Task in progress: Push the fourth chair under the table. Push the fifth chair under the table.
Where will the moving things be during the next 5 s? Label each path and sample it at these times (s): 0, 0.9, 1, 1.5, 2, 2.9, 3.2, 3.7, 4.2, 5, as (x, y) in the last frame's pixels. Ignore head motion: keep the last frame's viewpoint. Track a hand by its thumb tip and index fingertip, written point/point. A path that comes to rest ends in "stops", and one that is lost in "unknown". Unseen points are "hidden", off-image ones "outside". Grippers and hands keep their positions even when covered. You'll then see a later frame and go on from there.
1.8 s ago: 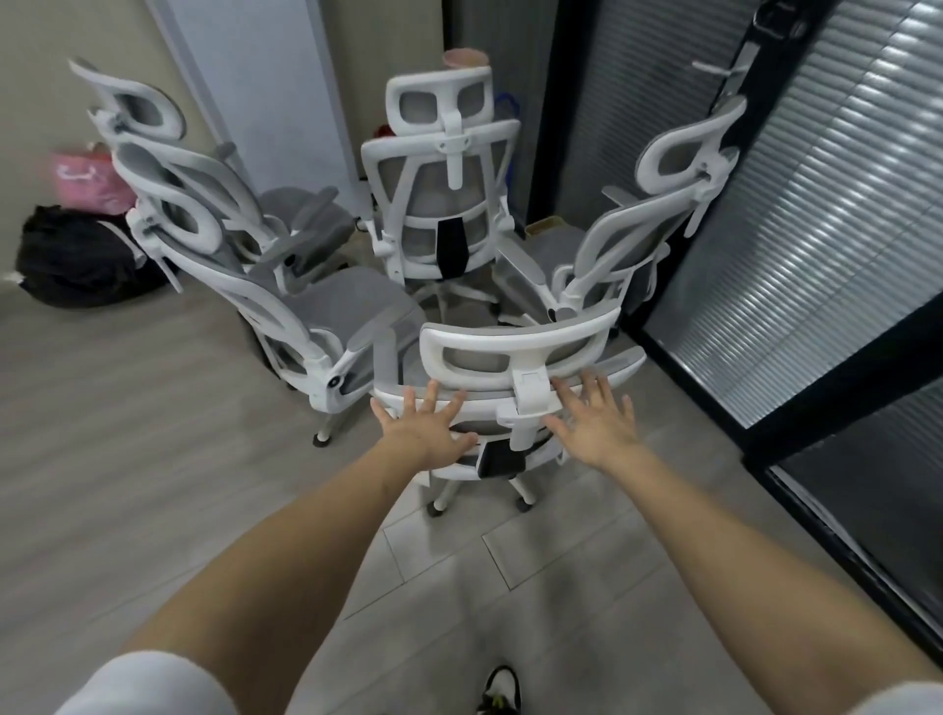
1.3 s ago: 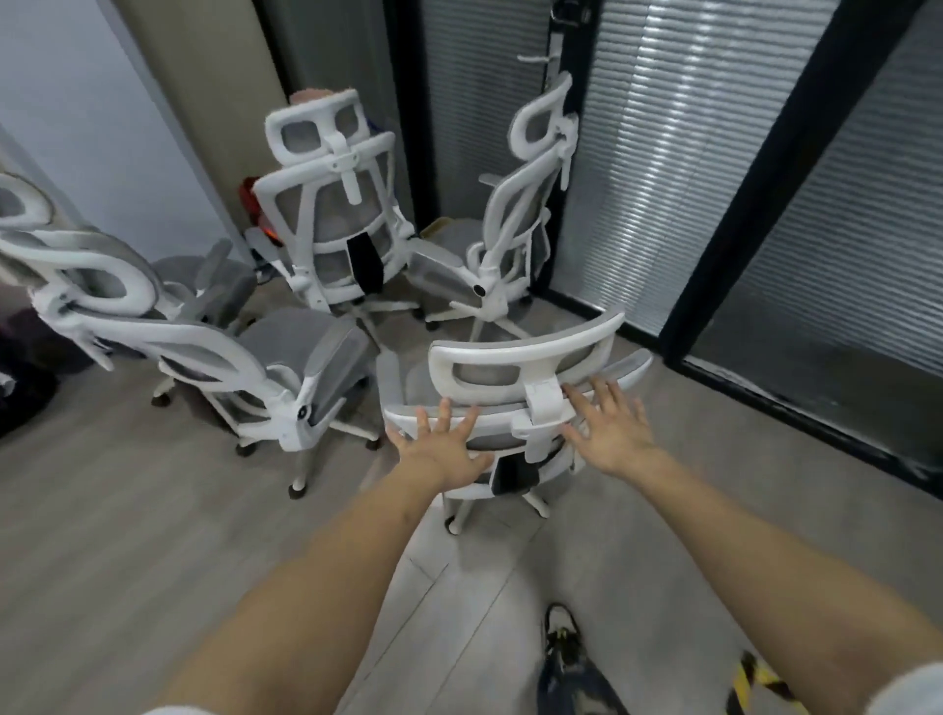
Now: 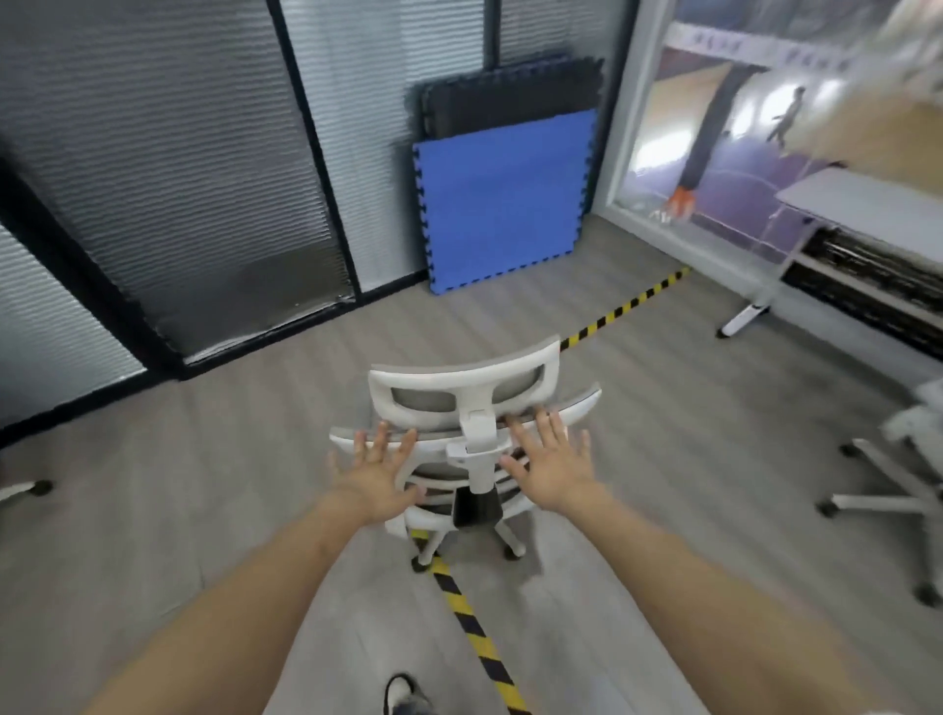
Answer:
white mesh office chair: (471, 450) (710, 364) (722, 357) (783, 310) (805, 294) (803, 312) stops
left hand: (426, 487)/(413, 430) (698, 307)/(706, 277) (712, 296)/(723, 267) (788, 240)/(795, 218) (806, 223)/(819, 201) (894, 408)/(932, 430) (637, 664)/outside outside outside unknown
right hand: (504, 450)/(512, 411) (768, 325)/(790, 307) (780, 315)/(804, 297) (850, 254)/(870, 242) (874, 230)/(891, 223) (879, 467)/(913, 501) (501, 694)/outside outside outside unknown

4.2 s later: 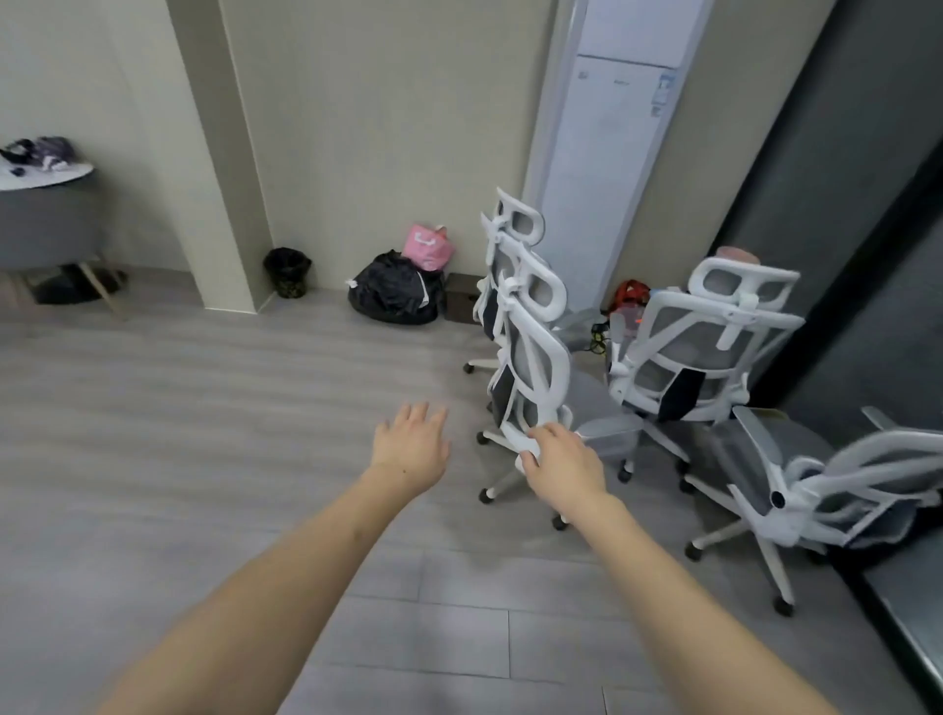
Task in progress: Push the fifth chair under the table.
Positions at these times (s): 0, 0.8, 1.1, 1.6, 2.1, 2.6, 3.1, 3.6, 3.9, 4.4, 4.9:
white mesh office chair: (545, 383) (552, 385) (539, 394) (541, 397) (537, 397) (533, 450) (429, 534) (195, 657) outside outside outside
left hand: (447, 438)/(440, 409) (467, 282)/(469, 275) (494, 277)/(499, 275) (491, 282)/(510, 276) (486, 288)/(508, 283) (484, 326)/(514, 326) (425, 390)/(452, 410) (236, 502)/(236, 548) (33, 606)/outside outside unknown
right hand: (526, 452)/(530, 437) (505, 284)/(509, 284) (514, 290)/(521, 292) (503, 307)/(521, 304) (498, 316)/(523, 308) (481, 363)/(511, 361) (365, 426)/(385, 444) (133, 524)/(94, 564) outside outside outside

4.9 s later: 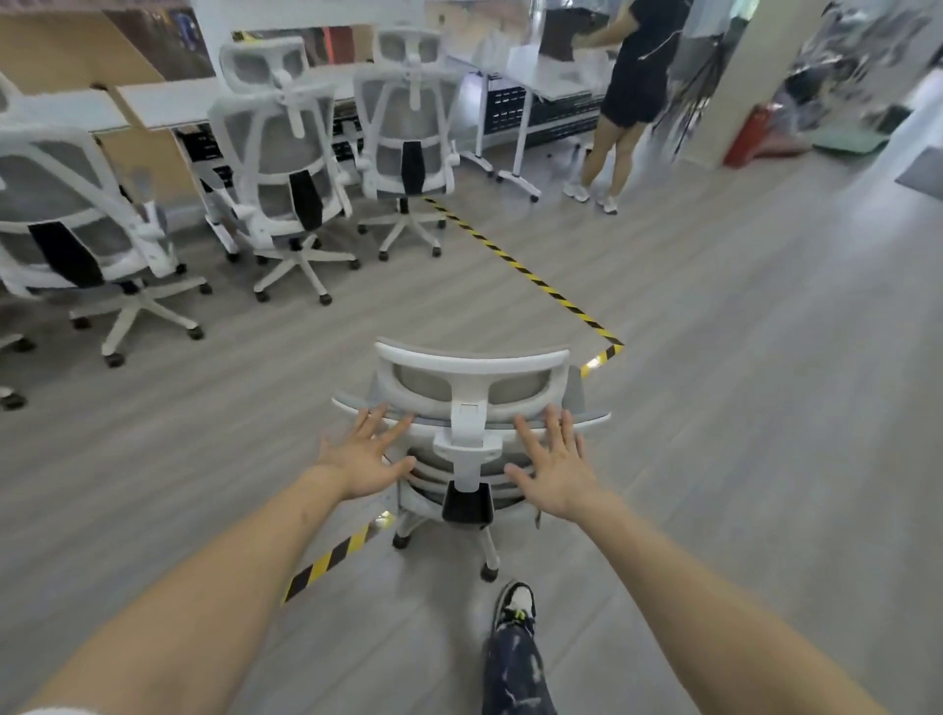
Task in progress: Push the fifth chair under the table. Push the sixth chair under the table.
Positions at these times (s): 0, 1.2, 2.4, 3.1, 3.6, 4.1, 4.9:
white mesh office chair: (469, 450) (500, 273) (489, 228) stops
left hand: (415, 457)/(410, 416) (492, 190)/(481, 180) (491, 169)/(476, 166) (510, 502)/(481, 535) outside unknown
right hand: (508, 461)/(522, 412) (533, 192)/(538, 178) (525, 154)/(524, 160) (462, 404)/(442, 414) outside unknown

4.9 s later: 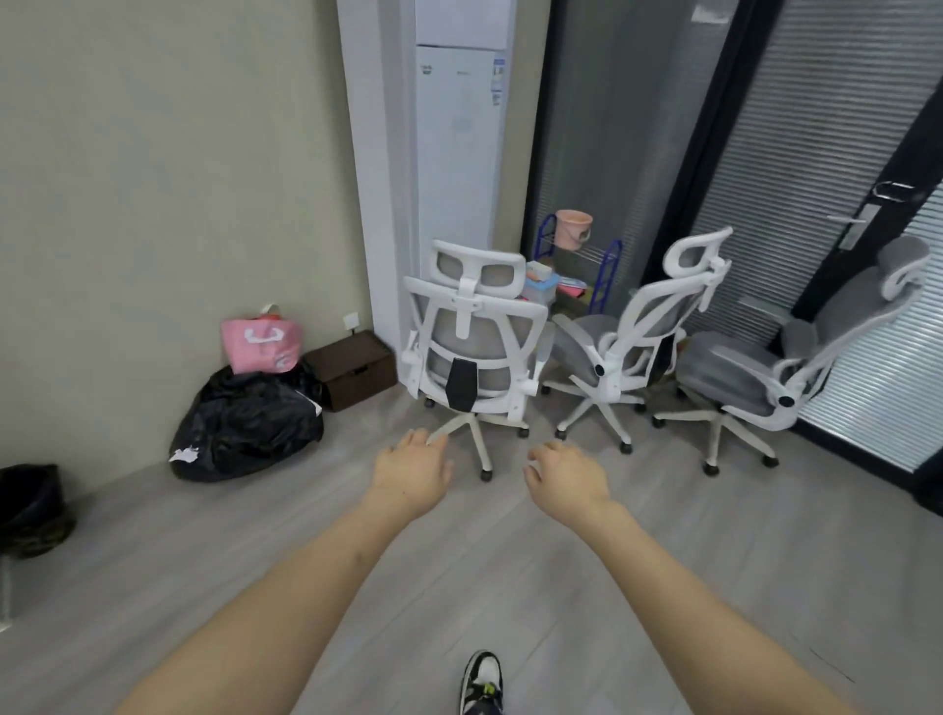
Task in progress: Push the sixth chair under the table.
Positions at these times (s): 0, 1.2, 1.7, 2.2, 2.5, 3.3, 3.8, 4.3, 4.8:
white mesh office chair: (469, 351) (470, 333) (467, 344) (490, 403) (528, 446) outside outside hidden hidden
left hand: (445, 463)/(441, 440) (431, 291)/(433, 280) (429, 309)/(431, 296) (450, 375)/(456, 353) (477, 416)/(492, 389) (671, 628)/(726, 624) outside unknown
right hand: (530, 466)/(535, 460) (479, 311)/(490, 289) (477, 319)/(489, 306) (508, 386)/(526, 373) (536, 448)/(566, 430) outside outside unknown

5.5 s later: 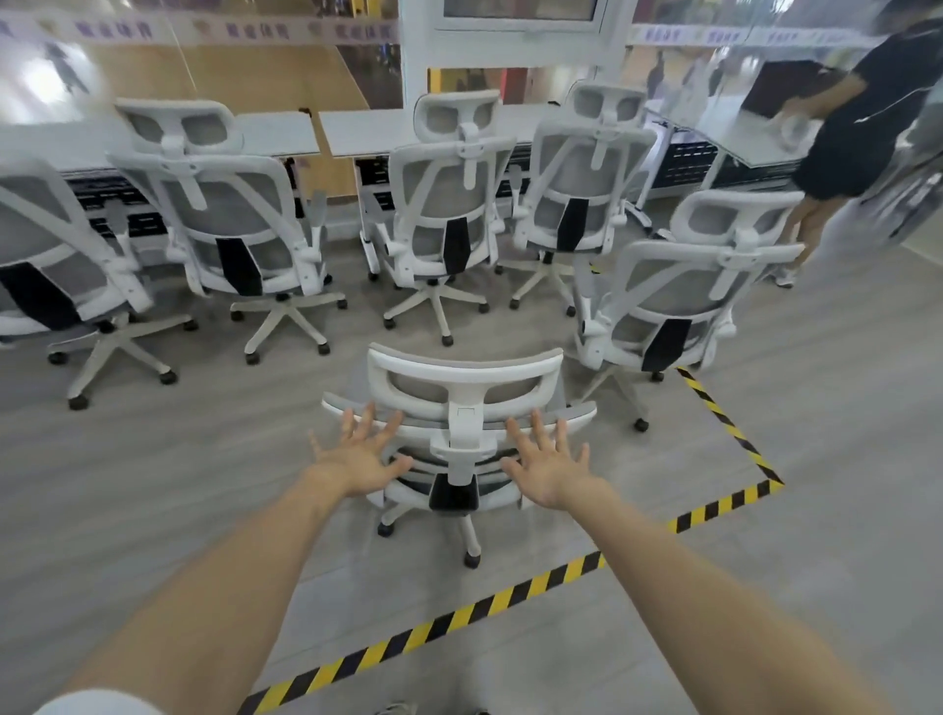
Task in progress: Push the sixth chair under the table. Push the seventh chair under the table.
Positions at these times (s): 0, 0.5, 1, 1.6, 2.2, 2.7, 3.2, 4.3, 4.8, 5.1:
white mesh office chair: (460, 442) (484, 354) (492, 329) (479, 319) stops
left hand: (413, 458)/(401, 414) (464, 324)/(448, 296) (495, 280)/(477, 264) (461, 320)/(442, 325) outside unknown
right hand: (503, 458)/(510, 420) (527, 321)/(532, 298) (546, 280)/(550, 259) (503, 294)/(511, 300) outside unknown

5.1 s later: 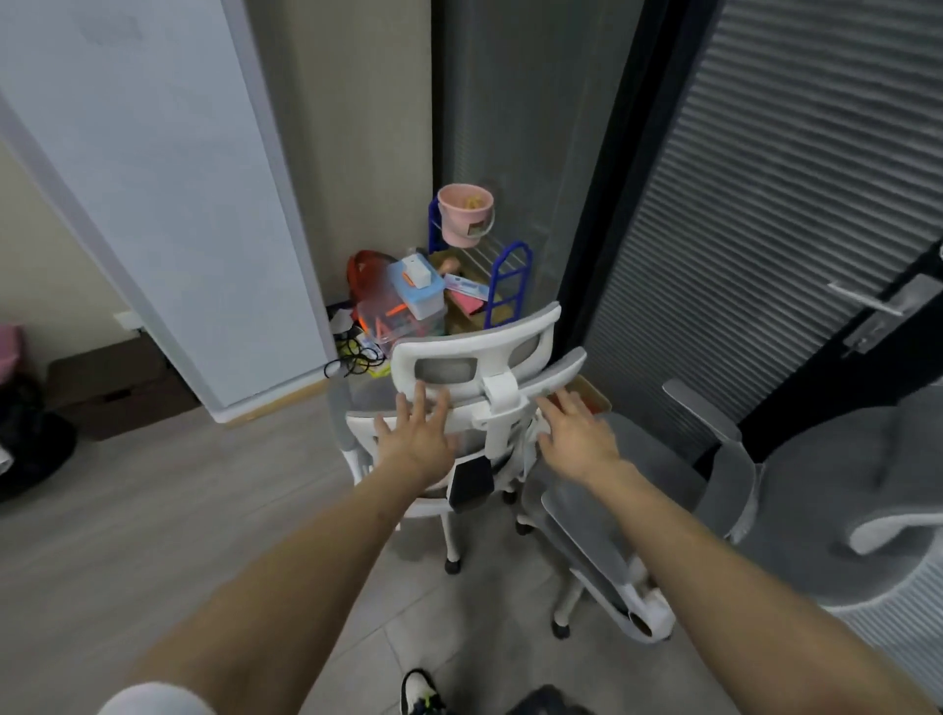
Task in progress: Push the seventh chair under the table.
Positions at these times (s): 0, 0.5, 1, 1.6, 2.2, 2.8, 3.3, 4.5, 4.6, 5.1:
white mesh office chair: (469, 427) (457, 435) (429, 452) (262, 604) outside hidden hidden hidden hidden hidden
left hand: (457, 431)/(444, 389) (473, 435)/(445, 396) (452, 469)/(422, 430) outside unknown
right hand: (542, 432)/(540, 393) (526, 402)/(522, 374) (507, 422)/(496, 392) (306, 612)/(276, 566) outside unknown

